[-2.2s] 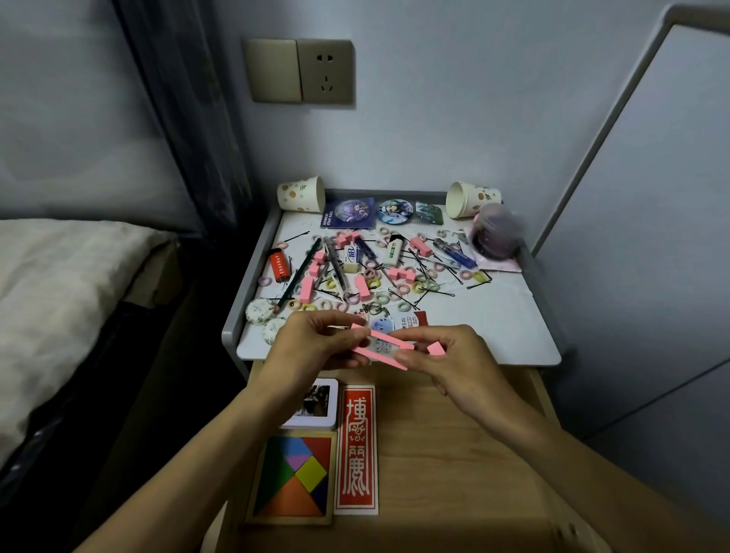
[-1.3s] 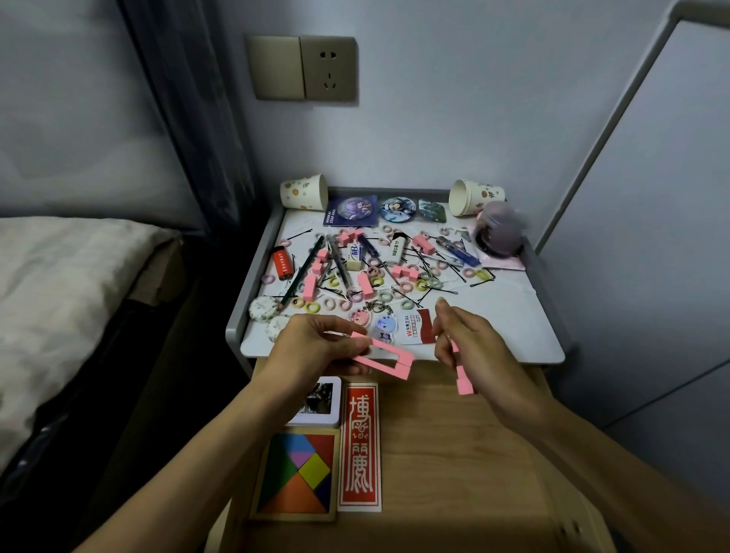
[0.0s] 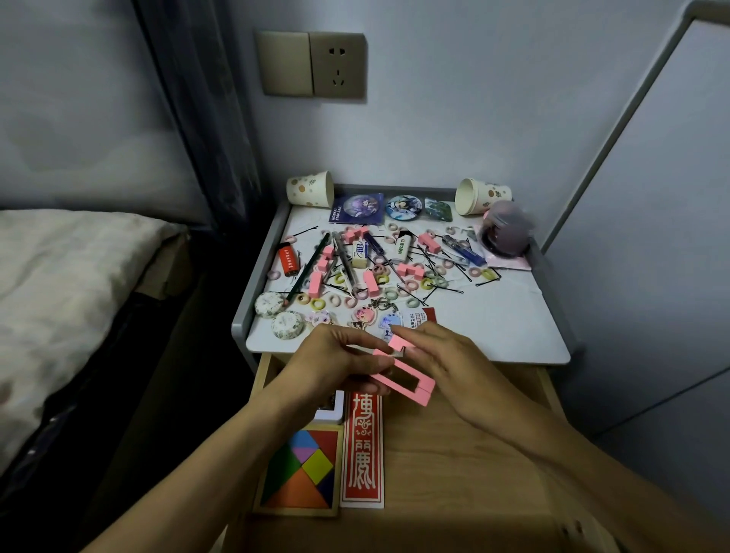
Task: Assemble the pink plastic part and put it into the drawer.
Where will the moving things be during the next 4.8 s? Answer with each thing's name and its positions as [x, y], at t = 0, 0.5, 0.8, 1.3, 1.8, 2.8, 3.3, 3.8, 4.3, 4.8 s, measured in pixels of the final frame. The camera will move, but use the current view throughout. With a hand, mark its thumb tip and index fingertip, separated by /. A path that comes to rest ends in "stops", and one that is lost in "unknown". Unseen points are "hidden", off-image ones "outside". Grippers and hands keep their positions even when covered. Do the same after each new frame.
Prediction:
long pink plastic frame: [404, 379] [402, 367] [402, 368] [399, 368] [397, 362] [322, 491] [274, 529] [271, 533] [276, 529] [276, 529]
left hand: [386, 363]/[394, 354] [386, 361]/[391, 358] [387, 361]/[392, 358] [383, 353]/[388, 352] [376, 349]/[383, 349] [265, 376]/[246, 378] [257, 387]/[255, 383] [254, 395]/[252, 389] [268, 362]/[262, 352] [320, 279]/[311, 267]
right hand: [403, 344]/[387, 321] [403, 344]/[388, 340] [404, 346]/[389, 332] [401, 348]/[387, 329] [391, 354]/[387, 321] [339, 500]/[327, 458] [299, 512]/[283, 493] [305, 507]/[270, 497] [321, 457]/[301, 442] [358, 285]/[367, 272]

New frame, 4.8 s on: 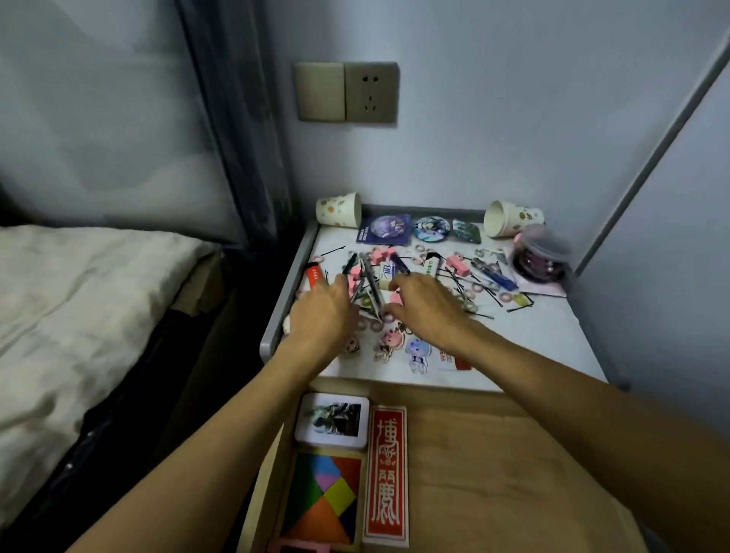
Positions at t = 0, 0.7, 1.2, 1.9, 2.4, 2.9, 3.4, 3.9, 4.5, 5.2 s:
small pink plastic block assembly: [333, 298] [318, 291] [330, 293] [418, 361] [425, 360] [420, 360] [417, 364] [416, 366] [415, 372] [421, 386]
small pink notched piece: hidden hidden hidden [468, 352] [460, 363] [459, 363] [458, 368] [459, 369] [474, 359] hidden
left hand: [347, 300]/[339, 287] [319, 289]/[320, 283] [329, 280]/[325, 282] [413, 356]/[417, 357] [407, 357]/[408, 350] [412, 361]/[411, 355] [401, 356]/[407, 348] [401, 360]/[403, 343] [404, 364]/[404, 354] [410, 379]/[412, 365]
right hand: [386, 306]/[394, 293] [357, 273]/[350, 267] [361, 263]/[361, 264] [434, 350]/[435, 343] [433, 360]/[430, 341] [430, 360]/[429, 345] [429, 365]/[424, 348] [426, 369]/[422, 351] [442, 348]/[451, 347] [425, 370]/[425, 364]

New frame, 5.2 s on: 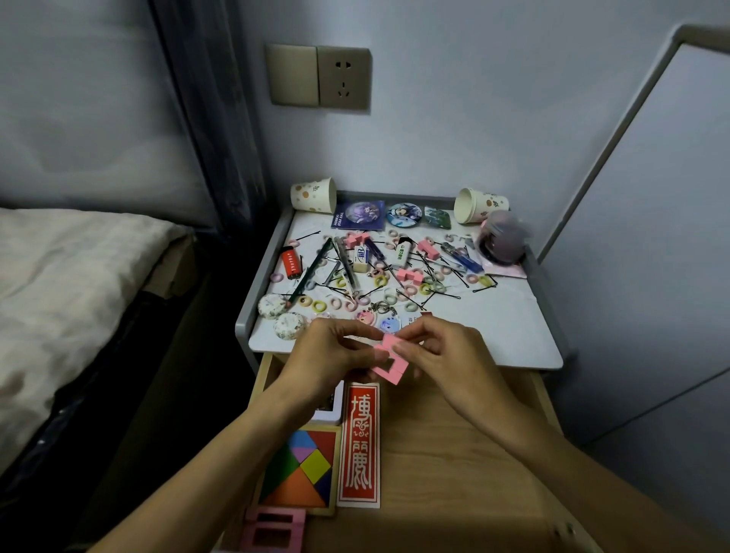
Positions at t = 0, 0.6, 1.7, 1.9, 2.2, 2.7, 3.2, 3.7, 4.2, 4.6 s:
small pink plastic block assembly: [390, 359] [379, 355] [329, 511] [321, 523] [320, 526] [316, 532] [320, 528] stops
small pink plastic block assembly: [358, 238] [358, 238] [358, 238] [358, 238] [358, 238] [358, 238] [358, 238] [358, 238] [360, 240] [363, 253]
left hand: [380, 353]/[382, 341] [369, 356]/[369, 351] [269, 395]/[254, 378] [279, 403]/[260, 376] [280, 405]/[261, 375] [280, 407]/[259, 378] [270, 369]/[262, 356] [358, 278]/[361, 281] [360, 227]/[358, 219] [365, 228]/[356, 226]
right hand: [394, 344]/[394, 339] [373, 377]/[375, 321] [333, 514]/[327, 492] [329, 514]/[321, 497] [331, 519]/[315, 490] [328, 517]/[293, 500] [340, 493]/[308, 466] [415, 283]/[411, 274] [403, 272]/[405, 263] [419, 237]/[424, 231]

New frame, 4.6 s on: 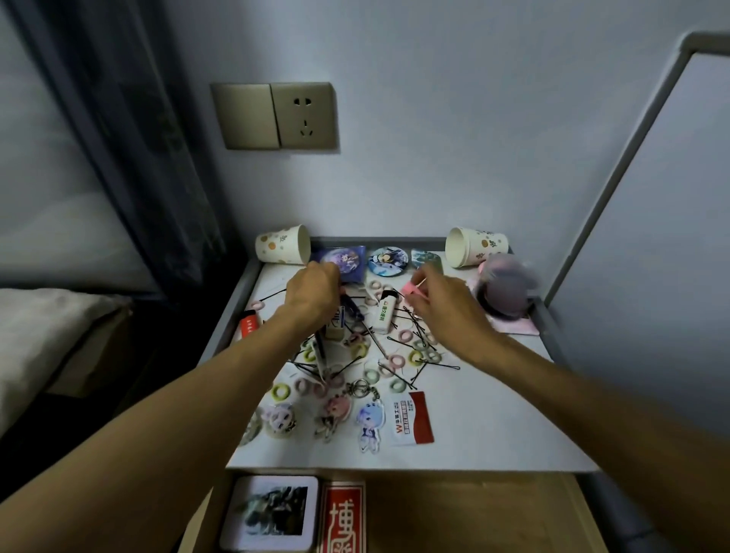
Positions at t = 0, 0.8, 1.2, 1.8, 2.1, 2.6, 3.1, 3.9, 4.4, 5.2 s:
small pink plastic block assembly: [334, 318] [330, 392] [355, 482] [358, 475] [358, 462] [354, 473] [355, 488] [361, 488] [358, 479] [349, 476]
small pink notched piece: [412, 292] [388, 347] [376, 448] [385, 444] [392, 442] [389, 452] [386, 460] hidden hidden hidden
left hand: [340, 283]/[331, 280] [337, 386]/[328, 377] [338, 464]/[354, 462] [343, 453]/[349, 456] [339, 451]/[344, 435] [333, 461]/[343, 430] [342, 472]/[347, 455] [344, 476]/[351, 460] [334, 471]/[342, 455] [326, 470]/[335, 460]
right hand: [403, 294]/[408, 287] [379, 358]/[375, 340] [354, 477]/[350, 449] [359, 478]/[365, 447] [360, 485]/[372, 447] [359, 500]/[363, 463] [359, 515]/[363, 472] [359, 477]/[352, 418] [342, 511]/[348, 455] [336, 528]/[344, 432]

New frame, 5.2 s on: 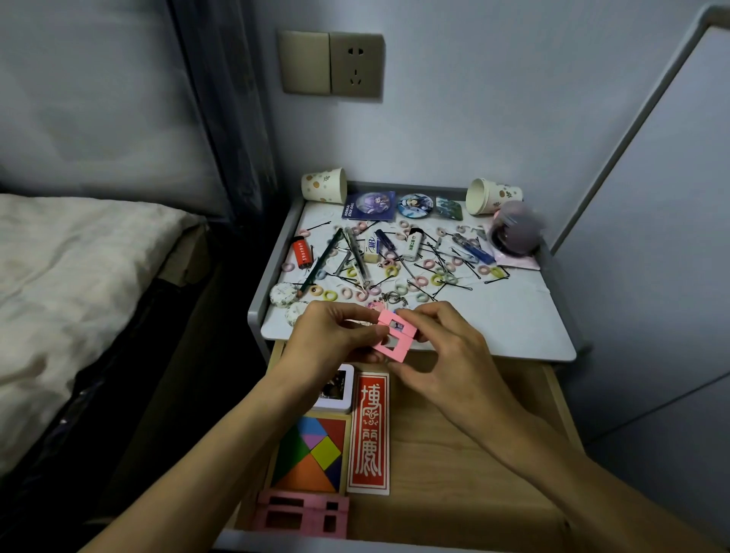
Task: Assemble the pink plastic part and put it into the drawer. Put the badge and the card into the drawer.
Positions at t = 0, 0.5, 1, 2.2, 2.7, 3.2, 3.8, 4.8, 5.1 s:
small pink plastic block assembly: [395, 335] [392, 337] [393, 335] [284, 494] [283, 510] [266, 509] stops
left hand: [380, 329]/[385, 325] [381, 335]/[378, 330] [380, 332]/[378, 328] [274, 384]/[264, 374] unknown
right hand: [387, 363]/[394, 305] [386, 362]/[392, 312] [390, 361]/[393, 306] [294, 496]/[285, 475] [299, 501]/[278, 481] [286, 498]/[270, 476] [294, 496]/[273, 466] [455, 204]/[444, 194] [442, 211]/[440, 201]

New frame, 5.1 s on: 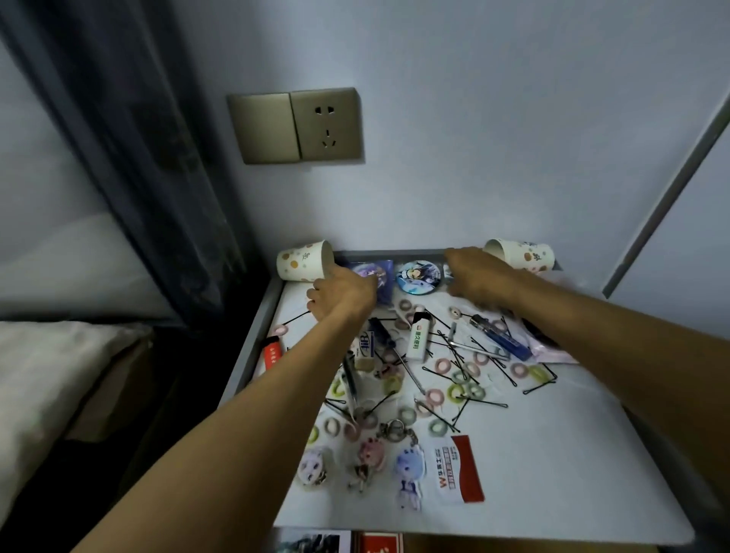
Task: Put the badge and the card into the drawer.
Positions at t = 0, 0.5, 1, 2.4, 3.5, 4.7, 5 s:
purple packaged anime badge: [372, 278] [371, 278] [378, 271] outside outside outside outside
green picture card: [448, 271] [449, 254] [443, 264] outside outside outside outside
red and white card: [457, 469] [457, 469] [457, 469] [456, 472] outside outside outside
left hand: [372, 275]/[335, 275] [377, 282]/[328, 273] [370, 272]/[358, 242] [289, 539]/[302, 548] outside outside outside
right hand: [452, 283]/[449, 269] [475, 265]/[456, 256] [459, 272]/[442, 252] [421, 472]/[439, 427] outside/[298, 543] outside outside

